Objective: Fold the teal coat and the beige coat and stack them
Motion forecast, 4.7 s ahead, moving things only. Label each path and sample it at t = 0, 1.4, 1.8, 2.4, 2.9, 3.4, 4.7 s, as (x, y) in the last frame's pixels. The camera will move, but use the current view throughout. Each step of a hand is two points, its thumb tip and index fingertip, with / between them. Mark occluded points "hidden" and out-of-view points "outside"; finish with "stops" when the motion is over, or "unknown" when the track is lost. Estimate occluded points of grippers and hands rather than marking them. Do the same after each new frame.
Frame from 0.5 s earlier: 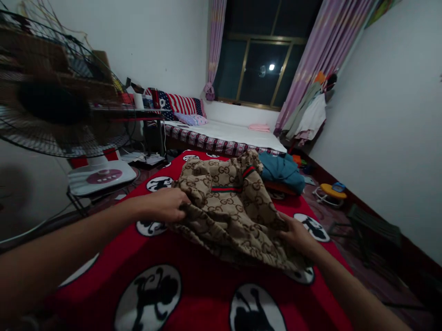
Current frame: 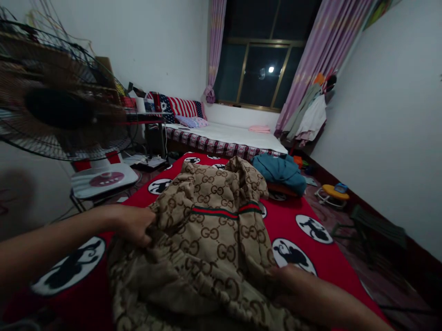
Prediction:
beige patterned coat: (204, 244) (215, 218) (216, 224) (221, 237) (217, 233) (216, 232) (205, 219)
left hand: (144, 240)/(147, 239) (211, 174)/(216, 171) (210, 219)/(212, 220) (208, 217)/(214, 217) (200, 198)/(200, 177) (186, 198)/(193, 187) (204, 180)/(200, 177)
right hand: (285, 302)/(269, 289) (252, 206)/(253, 198) (250, 173)/(254, 164) (297, 200)/(295, 200) (280, 213)/(280, 197) (248, 191)/(248, 192) (237, 202)/(234, 198)

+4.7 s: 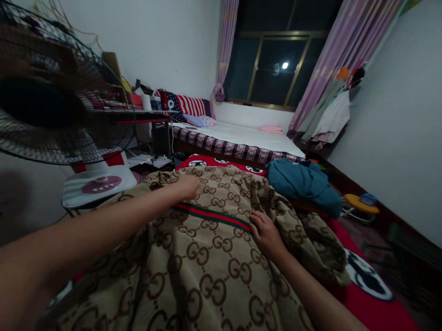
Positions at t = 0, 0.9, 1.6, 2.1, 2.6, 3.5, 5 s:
beige patterned coat: (211, 244) (220, 243) (219, 240) (219, 246) (216, 253) (219, 262) (216, 242)
left hand: (210, 192)/(206, 187) (239, 203)/(236, 189) (232, 191)/(226, 180) (217, 185)/(213, 178) (209, 206)/(206, 195) (206, 215)/(199, 203) (200, 187)/(189, 168)
right hand: (251, 224)/(247, 217) (285, 218)/(278, 210) (245, 198)/(247, 189) (245, 197)/(248, 189) (245, 212)/(250, 203) (249, 231)/(248, 219) (247, 198)/(254, 182)

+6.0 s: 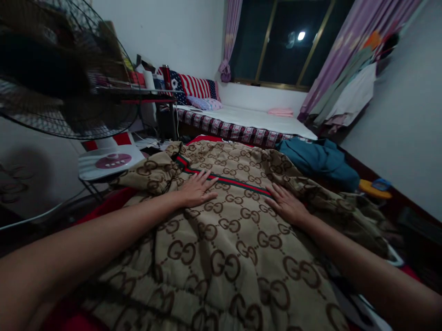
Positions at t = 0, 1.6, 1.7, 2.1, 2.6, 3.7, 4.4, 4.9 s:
beige patterned coat: (231, 216) (238, 217) (236, 218) (232, 215) (227, 213) (221, 210) (245, 217) (243, 213)
left hand: (217, 195)/(218, 179) (290, 205)/(300, 199) (271, 216)/(276, 213) (202, 180)/(196, 165) (201, 180)/(195, 170) (147, 199)/(150, 189) (211, 231)/(217, 214) (218, 176)/(217, 163)
right hand: (265, 198)/(264, 186) (231, 219)/(223, 219) unknown

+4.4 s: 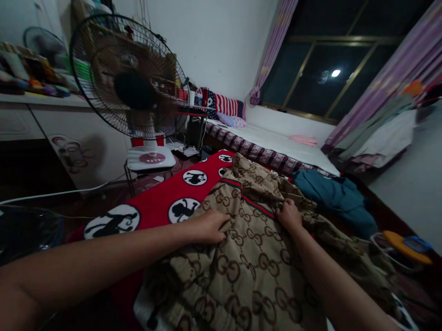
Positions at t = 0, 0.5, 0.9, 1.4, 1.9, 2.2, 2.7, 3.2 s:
beige patterned coat: (252, 234) (251, 231) (250, 223) (249, 216) (255, 211) (253, 217) (250, 225) (258, 231)
left hand: (223, 237)/(230, 224) (235, 191)/(236, 180) (237, 201)/(239, 191) (239, 200)/(239, 189) (239, 201)/(239, 189) stops
right hand: (279, 207)/(281, 204) (281, 206)/(279, 208) (250, 164)/(248, 158) (245, 162)/(240, 160) (234, 165)/(234, 163) (232, 175)/(231, 172) (220, 252)/(213, 238) (216, 252)/(193, 230)

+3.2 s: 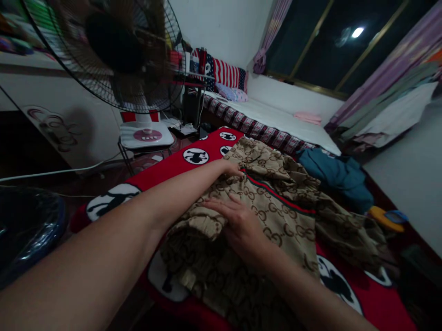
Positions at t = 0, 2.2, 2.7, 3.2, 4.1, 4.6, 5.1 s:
beige patterned coat: (262, 210) (264, 204) (258, 205) (254, 203) (260, 195) (260, 196) (254, 204)
left hand: (241, 178)/(239, 171) (241, 151)/(239, 150) (259, 147)/(254, 144) (240, 141)/(239, 142) (256, 144)/(252, 134) (262, 169)/(266, 161) (241, 176)/(239, 164)
right hand: (224, 230)/(199, 210) (206, 252)/(199, 233) unknown

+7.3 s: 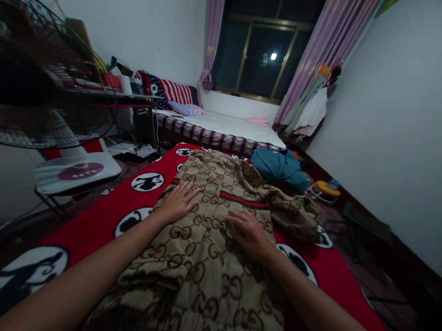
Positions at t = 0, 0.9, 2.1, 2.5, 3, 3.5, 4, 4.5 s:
beige patterned coat: (214, 221) (215, 224) (215, 217) (204, 220) (192, 214) (198, 205) stops
left hand: (197, 202)/(200, 189) (195, 201)/(200, 198) (220, 188)/(227, 181) (208, 150)/(215, 147) (167, 155)/(172, 152) (226, 163)/(225, 155) (213, 179)/(218, 170) (211, 180)/(206, 180)
right hand: (231, 229)/(224, 216) (324, 159)/(317, 154) (266, 266)/(271, 243) (246, 244)/(249, 216) (190, 240)/(188, 218) (185, 245)/(188, 217) (227, 200)/(224, 193) (233, 173)/(231, 167)

